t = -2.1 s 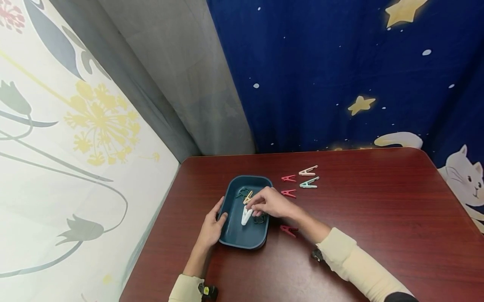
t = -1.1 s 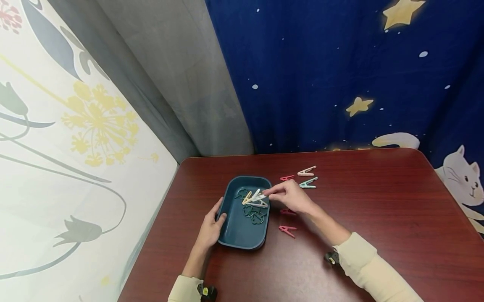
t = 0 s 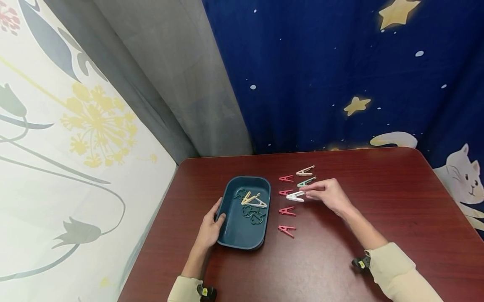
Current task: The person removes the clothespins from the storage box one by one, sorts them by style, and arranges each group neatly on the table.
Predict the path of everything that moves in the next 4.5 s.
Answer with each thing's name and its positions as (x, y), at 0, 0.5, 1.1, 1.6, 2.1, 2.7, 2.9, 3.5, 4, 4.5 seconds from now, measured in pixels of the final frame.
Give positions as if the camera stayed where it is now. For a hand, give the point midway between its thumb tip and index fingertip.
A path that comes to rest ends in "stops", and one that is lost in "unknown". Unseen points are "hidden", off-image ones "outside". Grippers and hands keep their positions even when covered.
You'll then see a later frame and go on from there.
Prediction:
white clothespin: (296, 196) (306, 200) stops
right hand: (300, 193) (311, 196) (313, 195) (314, 194) (314, 193) (314, 193) (314, 192) (323, 171) (277, 156) (247, 175)

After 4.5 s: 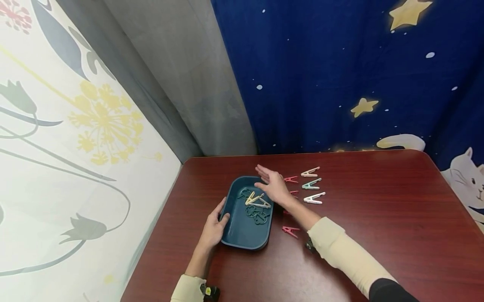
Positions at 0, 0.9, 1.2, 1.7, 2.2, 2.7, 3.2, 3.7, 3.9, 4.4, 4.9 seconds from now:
pale yellow clothespin: (253, 200) (250, 198) (249, 199) (245, 205) (241, 208) (237, 210) (237, 196) (237, 189) (237, 188) (241, 183) (258, 176)
right hand: (252, 175) (249, 190) (249, 194) (244, 201) (240, 206) (236, 209) (234, 197) (237, 189) (237, 187) (243, 181) (261, 172)

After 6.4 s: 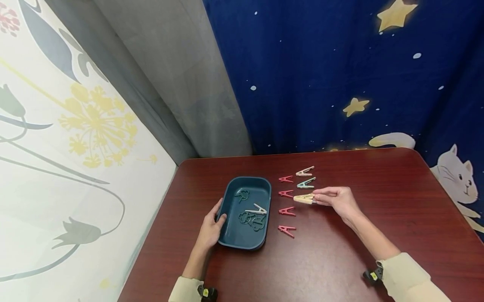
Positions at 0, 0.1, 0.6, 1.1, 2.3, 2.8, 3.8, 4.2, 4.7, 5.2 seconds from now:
pale yellow clothespin: (303, 199) (304, 204) (313, 218) (313, 216) (311, 214) (314, 210) stops
right hand: (311, 195) (311, 199) (317, 211) (317, 210) (318, 207) (314, 179) (235, 182) (235, 202) (241, 208) (241, 208)

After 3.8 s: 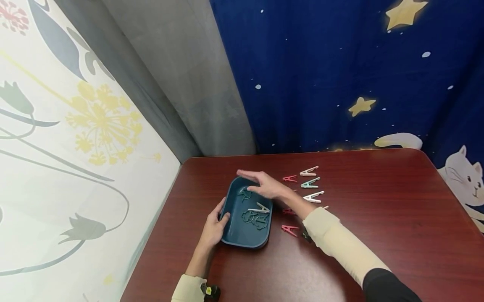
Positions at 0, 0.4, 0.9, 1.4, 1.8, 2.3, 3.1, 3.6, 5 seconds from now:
light gray clothespin: (259, 209) (259, 209) (259, 209) (259, 209) (258, 210) (251, 218) (239, 201) (246, 190) (307, 205)
right hand: (238, 181) (239, 201) (244, 208) (245, 207) (246, 210) (246, 212) (237, 198) (248, 184) (316, 199)

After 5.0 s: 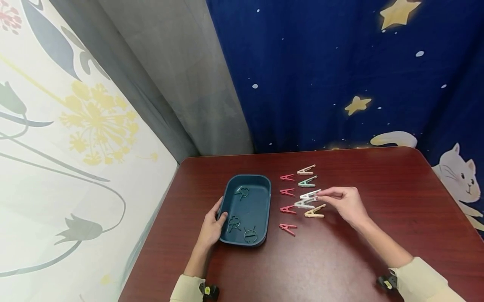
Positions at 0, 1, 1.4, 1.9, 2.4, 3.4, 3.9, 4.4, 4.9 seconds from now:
light gray clothespin: (305, 203) (316, 229) stops
right hand: (313, 197) (323, 223) (324, 223) (323, 224) (329, 210) (266, 159) (239, 180) (239, 189) (234, 194)

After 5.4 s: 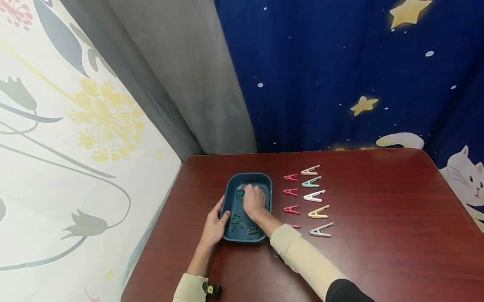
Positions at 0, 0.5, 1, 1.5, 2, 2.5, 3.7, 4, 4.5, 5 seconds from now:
dark green clip: (240, 193) (238, 193) (233, 185) (239, 181) (257, 183) (289, 175) (328, 172) stops
right hand: (242, 194) (239, 195) (233, 186) (240, 183) (260, 179) (293, 172) (332, 167) (331, 165) (330, 163) (335, 156)

